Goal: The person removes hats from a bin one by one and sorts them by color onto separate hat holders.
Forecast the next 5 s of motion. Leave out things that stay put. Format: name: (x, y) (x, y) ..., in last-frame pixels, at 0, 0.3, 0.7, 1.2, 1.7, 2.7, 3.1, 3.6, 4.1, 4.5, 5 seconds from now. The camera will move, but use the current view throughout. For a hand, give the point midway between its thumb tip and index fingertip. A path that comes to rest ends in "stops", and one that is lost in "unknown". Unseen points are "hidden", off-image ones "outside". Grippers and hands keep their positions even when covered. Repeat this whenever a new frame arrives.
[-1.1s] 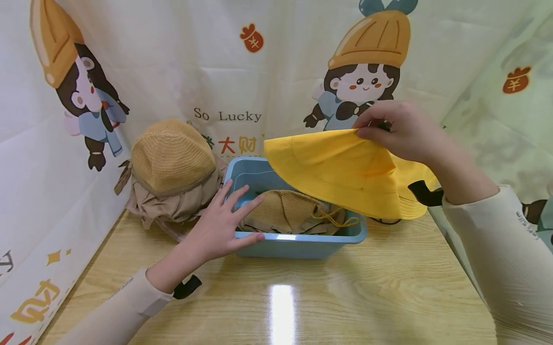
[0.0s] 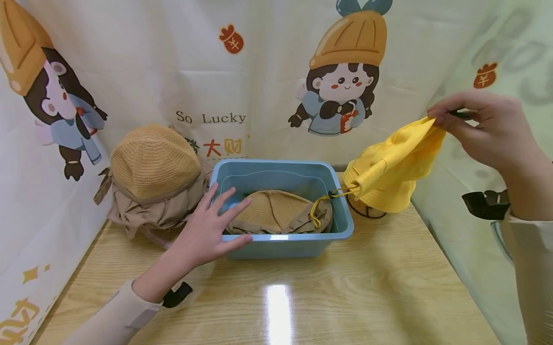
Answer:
yellow bucket hat with green sprout: (403, 156) (407, 155) (424, 187) (423, 204) (398, 199) (358, 199) (353, 194) (356, 192) (368, 175) (378, 162) (400, 144)
left hand: (250, 220) (248, 221) (248, 221) (255, 220) (336, 191) (360, 161) (357, 154) (359, 152) (356, 141) (367, 126) (387, 109)
right hand: (439, 115) (453, 114) (466, 137) (460, 155) (427, 150) (382, 138) (370, 158) (365, 159) (391, 145) (414, 129) (443, 107)

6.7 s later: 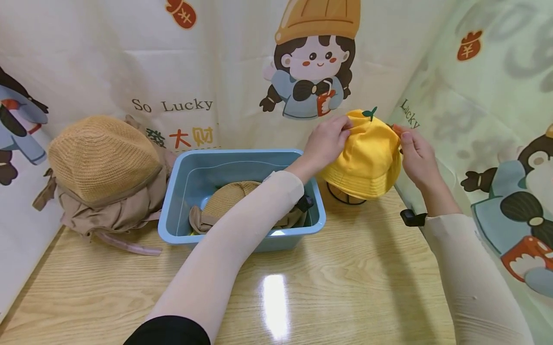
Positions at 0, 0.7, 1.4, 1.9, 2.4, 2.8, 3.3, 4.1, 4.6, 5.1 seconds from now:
yellow bucket hat with green sprout: (366, 154) (362, 160) (361, 161) (360, 163) (360, 164) (360, 165) (361, 165) (358, 166) (359, 166) (354, 164)
left hand: (353, 129) (373, 138) (374, 132) (371, 136) (370, 140) (371, 144) (374, 148) (369, 148) (367, 143) (358, 136)
right hand: (402, 128) (390, 156) (405, 119) (393, 135) (392, 140) (392, 148) (399, 148) (371, 132) stops

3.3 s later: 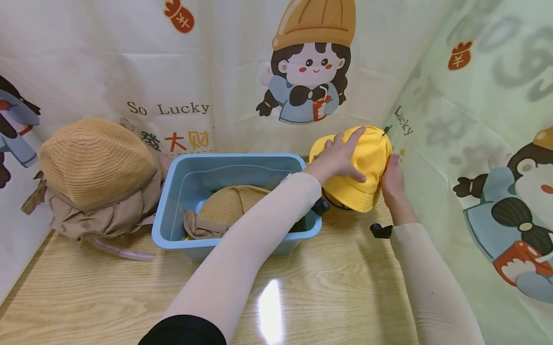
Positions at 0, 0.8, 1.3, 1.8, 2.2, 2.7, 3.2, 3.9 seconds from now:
left hand: (369, 153) (364, 152) (362, 148) (353, 141) (330, 141) (303, 152) (290, 163) (278, 182)
right hand: (393, 153) (367, 137) (368, 139) (369, 139) (381, 125) (359, 139) (302, 192) (286, 211)

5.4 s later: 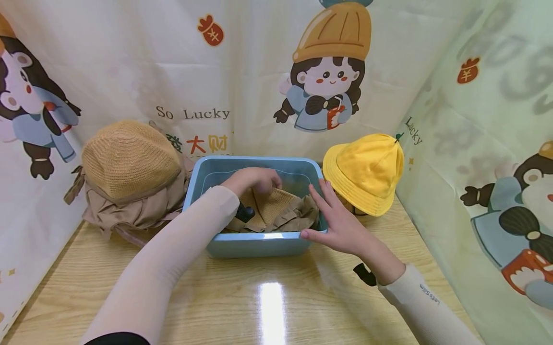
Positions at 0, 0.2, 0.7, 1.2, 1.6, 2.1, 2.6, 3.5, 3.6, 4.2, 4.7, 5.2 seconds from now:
tan straw hat with brown fabric brim: (275, 211) (275, 211) (271, 210) (267, 208) (270, 209) (268, 202) (269, 190) (259, 173) (255, 172) (189, 185) (186, 175) (183, 164)
left hand: (272, 192) (274, 191) (275, 189) (258, 180) (251, 183) (251, 175) (253, 151) (262, 117) (259, 115) (220, 113) (202, 103) (184, 85)

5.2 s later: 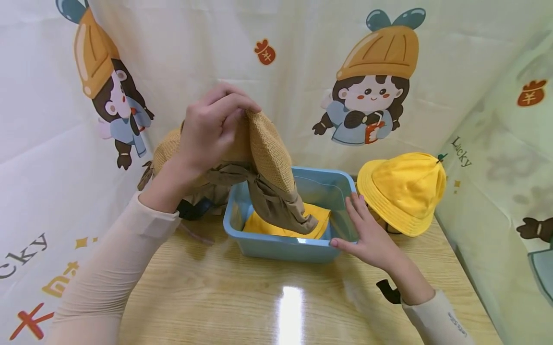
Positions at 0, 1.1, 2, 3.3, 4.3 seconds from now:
tan straw hat with brown fabric brim: (259, 171) (218, 140) (191, 128) (190, 140) (199, 139)
left hand: (248, 105) (205, 66) (170, 49) (174, 66) (186, 103)

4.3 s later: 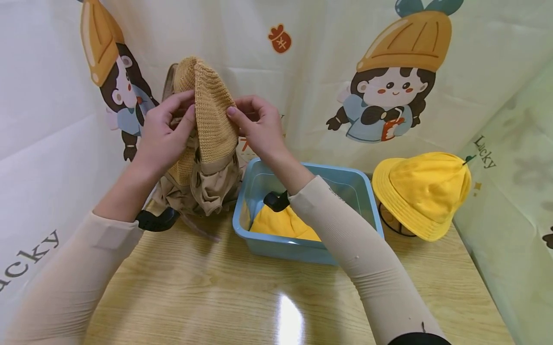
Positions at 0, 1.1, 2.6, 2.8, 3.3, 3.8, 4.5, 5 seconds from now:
tan straw hat with brown fabric brim: (209, 136) (205, 132) (195, 141) (195, 145) (195, 149) stops
left hand: (196, 95) (185, 91) (152, 101) (156, 105) (155, 112) (156, 118) (151, 145) (151, 148)
right hand: (226, 106) (228, 103) (224, 115) (224, 120) (222, 124) (223, 129) (224, 136) (223, 141)

